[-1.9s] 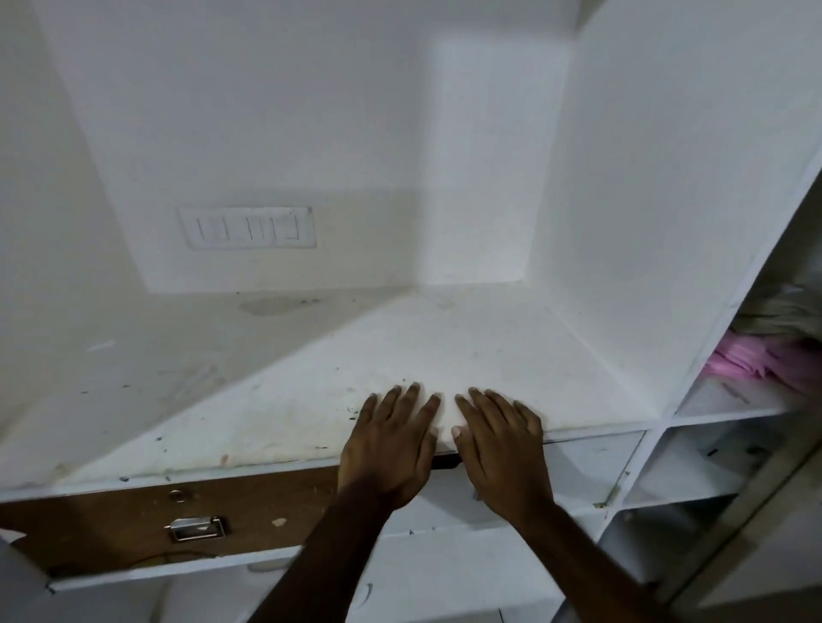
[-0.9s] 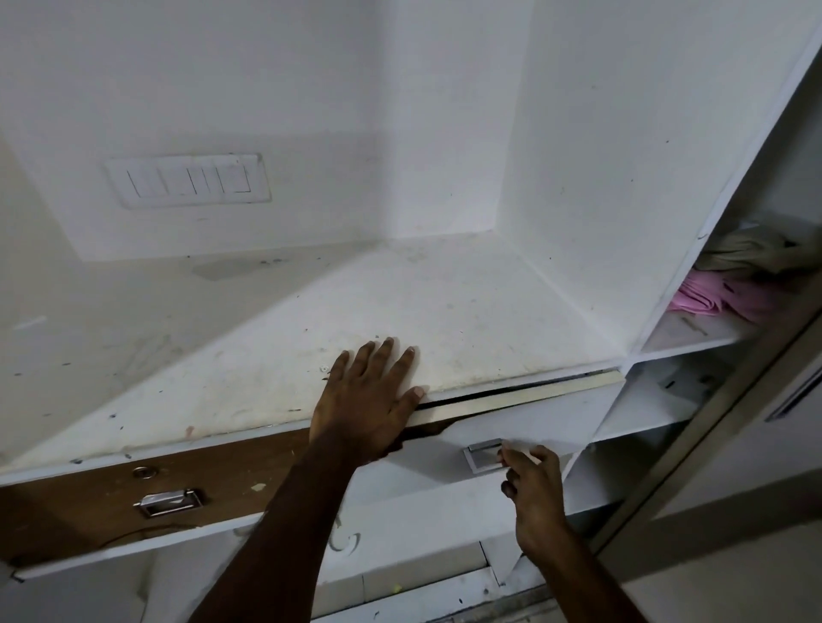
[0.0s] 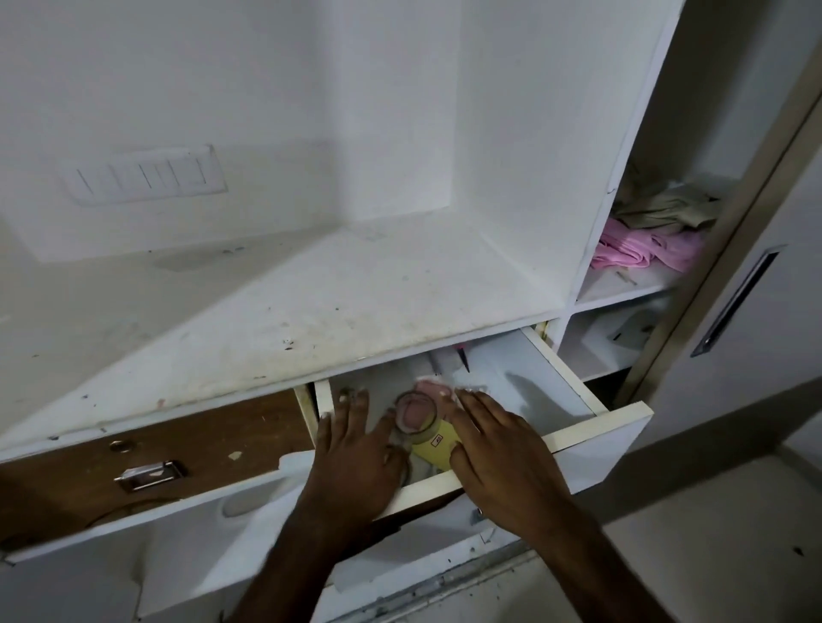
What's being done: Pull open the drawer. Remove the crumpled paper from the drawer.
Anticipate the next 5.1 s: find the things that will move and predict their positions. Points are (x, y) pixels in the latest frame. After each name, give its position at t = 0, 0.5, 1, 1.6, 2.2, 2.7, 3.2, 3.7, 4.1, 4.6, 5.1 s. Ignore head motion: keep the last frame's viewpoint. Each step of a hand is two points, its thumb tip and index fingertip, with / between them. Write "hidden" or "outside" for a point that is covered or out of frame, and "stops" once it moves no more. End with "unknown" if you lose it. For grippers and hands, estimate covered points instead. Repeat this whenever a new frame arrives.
white drawer: (495, 417) (502, 475) (505, 469) stops
brown-fronted drawer: (154, 473) (154, 473) (154, 473) (153, 467) (156, 470) (110, 546) outside outside outside outside outside
left hand: (405, 441)/(393, 394) (449, 546)/(444, 514) outside/(450, 572) (127, 481)/(134, 470) (108, 505)/(118, 487) outside outside outside outside (124, 619)/(135, 574) outside/(139, 562)
right hand: (460, 440)/(446, 398) (500, 549)/(486, 521) (468, 581)/(444, 528) (262, 587)/(267, 495) (238, 554)/(238, 467) (272, 532)/(260, 506) outside outside outside outside outside

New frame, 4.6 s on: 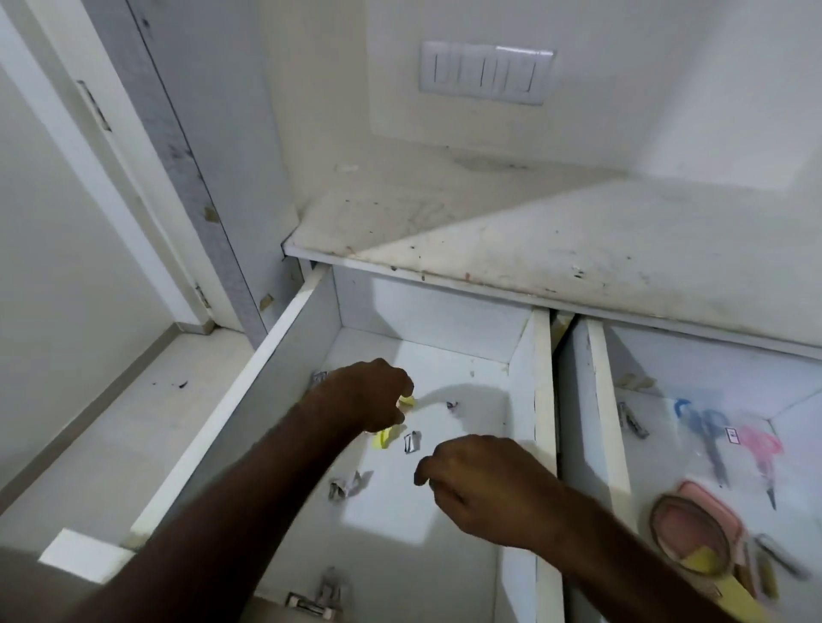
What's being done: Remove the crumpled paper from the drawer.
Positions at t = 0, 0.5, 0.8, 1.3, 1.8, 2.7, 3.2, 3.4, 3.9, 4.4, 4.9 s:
bunch of white crumpled paper: (399, 409) (381, 399) (377, 401) (376, 385) (374, 365) (782, 604) hidden hidden hidden hidden hidden
left hand: (403, 416)/(407, 391) (378, 436)/(395, 384) (376, 423)/(382, 407) (364, 417)/(372, 399) (406, 375)/(410, 363) (723, 586)/(748, 597) (612, 465)/(653, 475) (470, 420)/(483, 403) (380, 489)/(382, 417) (369, 459)/(378, 440) (365, 436)/(367, 425)
right hand: (433, 480)/(414, 475) (425, 502)/(420, 473) (399, 441)/(408, 404) (417, 429)/(414, 418) (419, 366)/(406, 361) (696, 543)/(684, 554) (708, 562)/(680, 492) (608, 467)/(585, 434) (459, 484)/(447, 447) (440, 459)/(446, 418) (433, 425)/(420, 422)

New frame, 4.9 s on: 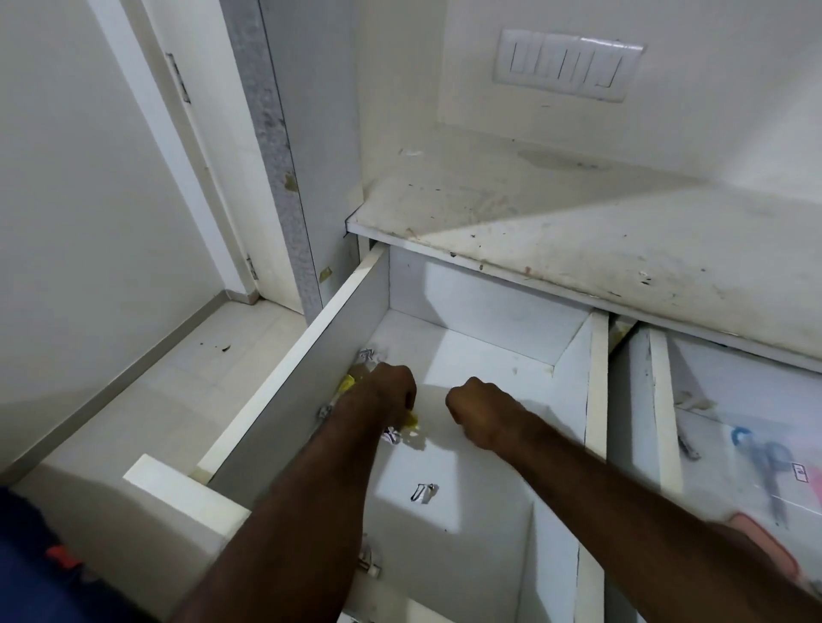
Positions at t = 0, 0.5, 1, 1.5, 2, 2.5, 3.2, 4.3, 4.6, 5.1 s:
bunch of yellow and white crumpled paper: (356, 375) (386, 395) (366, 365) (383, 383) (396, 396) (471, 433) (678, 536) hidden hidden hidden
small crumpled paper scrap: (424, 492) (421, 486) (426, 456) (431, 441) (440, 438) (451, 423) (791, 616) hidden hidden hidden
white crumpled paper scraps: hidden hidden hidden hidden hidden hidden (377, 444) (377, 444) (377, 444) (390, 470)
left hand: (407, 416)/(409, 406) (380, 387)/(376, 375) (367, 394)/(365, 379) (408, 435)/(388, 356) (407, 401)/(395, 338) (400, 393)/(412, 390) (749, 558)/(755, 548) (517, 433)/(530, 436) (375, 479)/(393, 400) (371, 491)/(409, 437)
right hand: (474, 416)/(461, 412) (432, 476)/(429, 468) (427, 448)/(440, 444) (429, 438)/(437, 430) (433, 431)/(446, 425) (445, 423)/(455, 417) (783, 621)/(808, 622) (565, 585)/(558, 507) (499, 568)/(492, 516) (483, 550)/(459, 492)

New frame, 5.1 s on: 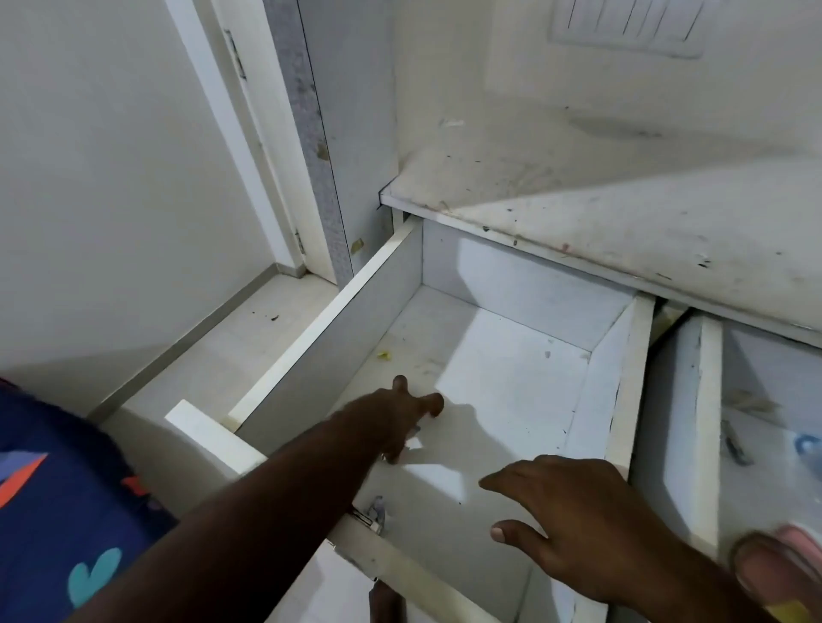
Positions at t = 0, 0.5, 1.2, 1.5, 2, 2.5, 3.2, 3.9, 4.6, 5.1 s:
white crumpled paper scraps: (411, 441) (382, 430) (419, 403) (437, 390) (471, 365) outside hidden hidden hidden hidden
grey-white crumpled paper ball: (375, 513) (375, 513) (405, 356) (439, 362) (522, 377) outside hidden hidden hidden hidden
yellow crumpled paper: hidden hidden hidden hidden hidden hidden hidden (308, 480) (404, 484) (703, 474)
left hand: (389, 457)/(430, 410) (377, 430)/(390, 417) (371, 423)/(376, 415) (376, 426)/(380, 415) (484, 370)/(483, 355) outside (488, 433)/(511, 425) (319, 474)/(329, 442) (395, 479)/(394, 476) (644, 451)/(670, 438)
right hand: (487, 524)/(471, 466) (395, 516)/(360, 477) (397, 361)/(389, 340) (399, 371)/(390, 370) (518, 366)/(501, 354) outside (563, 487)/(550, 470) (459, 512)/(457, 472) (454, 487)/(445, 428) (704, 478)/(688, 462)

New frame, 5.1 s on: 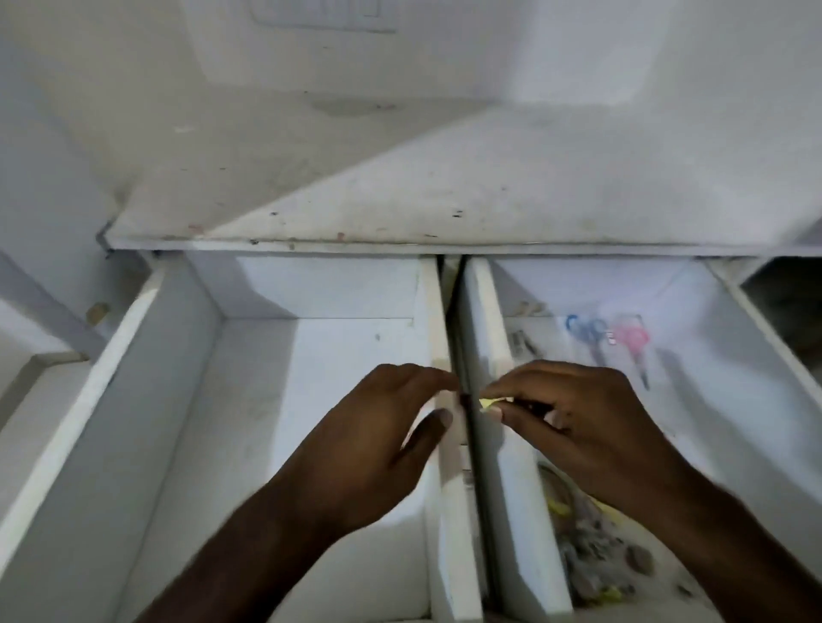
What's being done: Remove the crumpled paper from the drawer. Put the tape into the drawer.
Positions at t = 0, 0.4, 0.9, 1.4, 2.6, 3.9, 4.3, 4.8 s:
wide tape roll: (582, 430) (582, 430) (570, 432) (568, 398) (526, 412) (365, 353) (327, 386) (338, 387)
thin tape roll: (555, 495) (555, 495) (555, 495) (555, 495) (545, 481) (450, 354) (355, 431) (387, 473)
left hand: (446, 409)/(463, 385) (579, 519)/(580, 466) (570, 516)/(564, 466) (590, 505)/(590, 413) (540, 474)/(519, 349) (380, 403)/(357, 303) (331, 420)/(315, 364) (347, 379)/(349, 332)
right hand: (495, 406)/(480, 399) (623, 534)/(609, 520) (574, 440)/(573, 421) (577, 418)/(584, 413) (548, 443)/(545, 438) (471, 328)/(458, 323) (386, 411)/(387, 408) (407, 433)/(398, 439)

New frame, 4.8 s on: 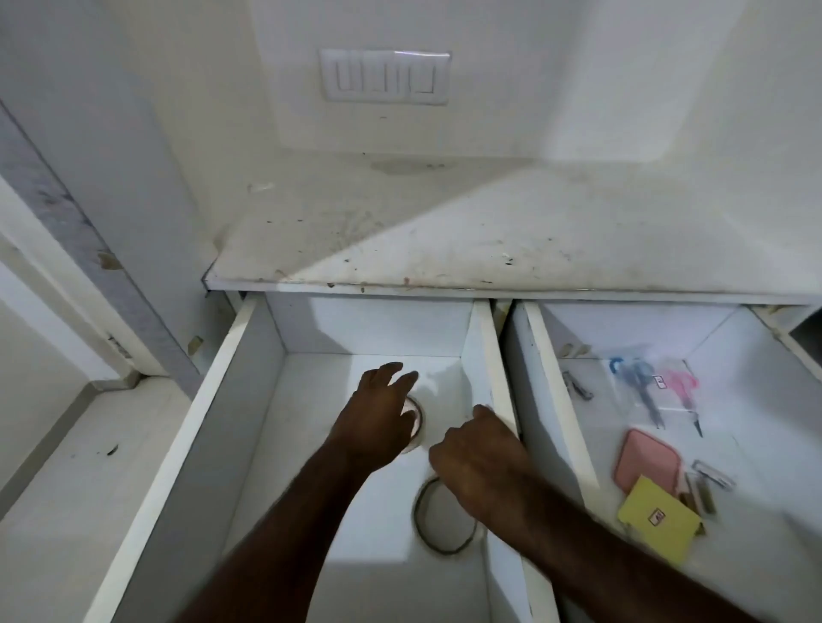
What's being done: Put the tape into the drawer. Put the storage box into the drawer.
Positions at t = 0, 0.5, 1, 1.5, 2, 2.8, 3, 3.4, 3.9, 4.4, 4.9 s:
pink box lid: (647, 464) (647, 464) (627, 466) (646, 420) (652, 435) (646, 413) (625, 387) (385, 348) (317, 394) (320, 424) (339, 424)
clear plastic storage box: (655, 387) (655, 387) (655, 387) (655, 387) (655, 387) (653, 382) (651, 367) (482, 378) (326, 475) (339, 492) (408, 501)
left hand: (412, 412)/(413, 368) (568, 413)/(584, 380) (645, 472)/(635, 441) (642, 463)/(646, 378) (679, 496)/(656, 377) (657, 473)/(633, 357) (627, 446)/(617, 340) (401, 398)/(381, 309) (338, 429)/(314, 353) (306, 444)/(315, 409) (490, 391)/(494, 371)
right hand: (472, 467)/(463, 472) (584, 411)/(579, 417) (620, 495)/(622, 435) (623, 452)/(632, 373) (651, 421)/(636, 370) (663, 389)/(673, 355) (689, 357)/(702, 324) (517, 392)/(502, 350) (400, 530)/(372, 540) (351, 537)/(321, 495) (556, 360)/(540, 354)

